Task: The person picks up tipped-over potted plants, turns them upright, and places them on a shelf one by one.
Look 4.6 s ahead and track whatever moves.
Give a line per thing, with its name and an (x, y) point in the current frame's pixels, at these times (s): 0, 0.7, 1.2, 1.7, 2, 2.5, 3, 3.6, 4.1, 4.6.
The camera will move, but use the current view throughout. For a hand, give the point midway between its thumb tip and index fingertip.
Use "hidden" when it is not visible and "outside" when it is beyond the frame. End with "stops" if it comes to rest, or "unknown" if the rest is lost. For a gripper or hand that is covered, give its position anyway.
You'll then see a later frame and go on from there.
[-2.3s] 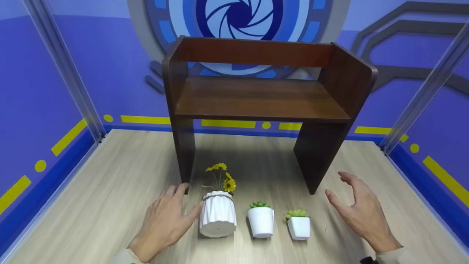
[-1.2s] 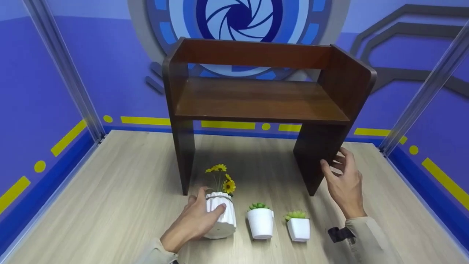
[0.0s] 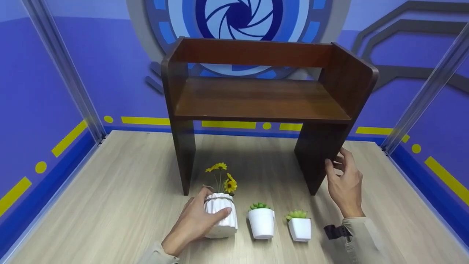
ribbed white pot with yellow flowers: (220, 214) (222, 210) (224, 208) (223, 206) (223, 202) (224, 197) (223, 189) (224, 182) (223, 174) (224, 167)
left hand: (226, 205) (228, 206) (230, 204) (229, 201) (228, 198) (229, 195) (230, 189) (231, 184) (231, 179) (231, 175)

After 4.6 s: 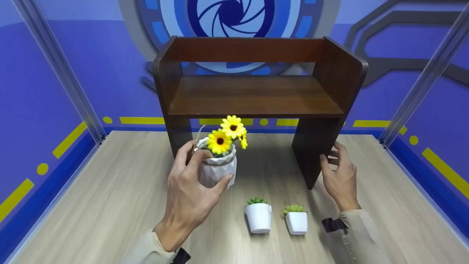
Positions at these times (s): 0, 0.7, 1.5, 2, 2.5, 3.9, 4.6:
ribbed white pot with yellow flowers: (218, 164) (222, 154) (218, 137) (217, 125) (218, 112) (214, 80) (211, 73)
left hand: (225, 171) (231, 163) (229, 145) (227, 132) (229, 119) (222, 81) (222, 72)

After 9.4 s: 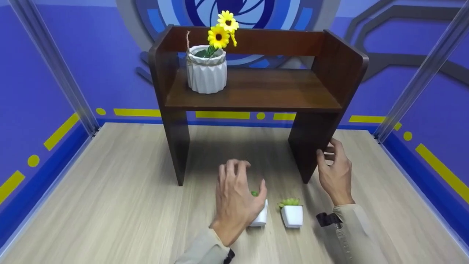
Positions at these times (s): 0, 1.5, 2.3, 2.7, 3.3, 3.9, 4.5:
round white pot with green succulent: (259, 211) (259, 207) (259, 206) (256, 199) (254, 187) (254, 178) (252, 164)
left hand: (260, 176) (262, 199) (265, 201) (264, 196) (262, 186) (262, 180) (260, 169)

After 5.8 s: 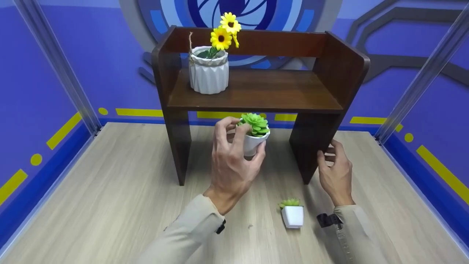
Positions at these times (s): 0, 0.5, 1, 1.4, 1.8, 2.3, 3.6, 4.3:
round white pot with green succulent: (254, 137) (259, 124) (260, 107) (263, 95) (261, 89) (261, 78) stops
left hand: (261, 138) (266, 124) (266, 107) (270, 93) (268, 88) (268, 78) (266, 74) (252, 96)

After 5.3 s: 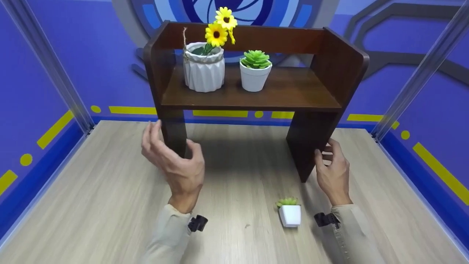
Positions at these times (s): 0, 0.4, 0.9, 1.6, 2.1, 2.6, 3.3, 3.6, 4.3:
small square white pot with succulent: (289, 213) (289, 213) (289, 213) (289, 213) (289, 213) (289, 213) (290, 214) (291, 211) (292, 203)
left hand: (178, 134) (169, 138) (175, 144) (176, 148) stops
right hand: (322, 147) (322, 147) (322, 147) (317, 160) (299, 184) (289, 201) (286, 207) (288, 205) (289, 197)

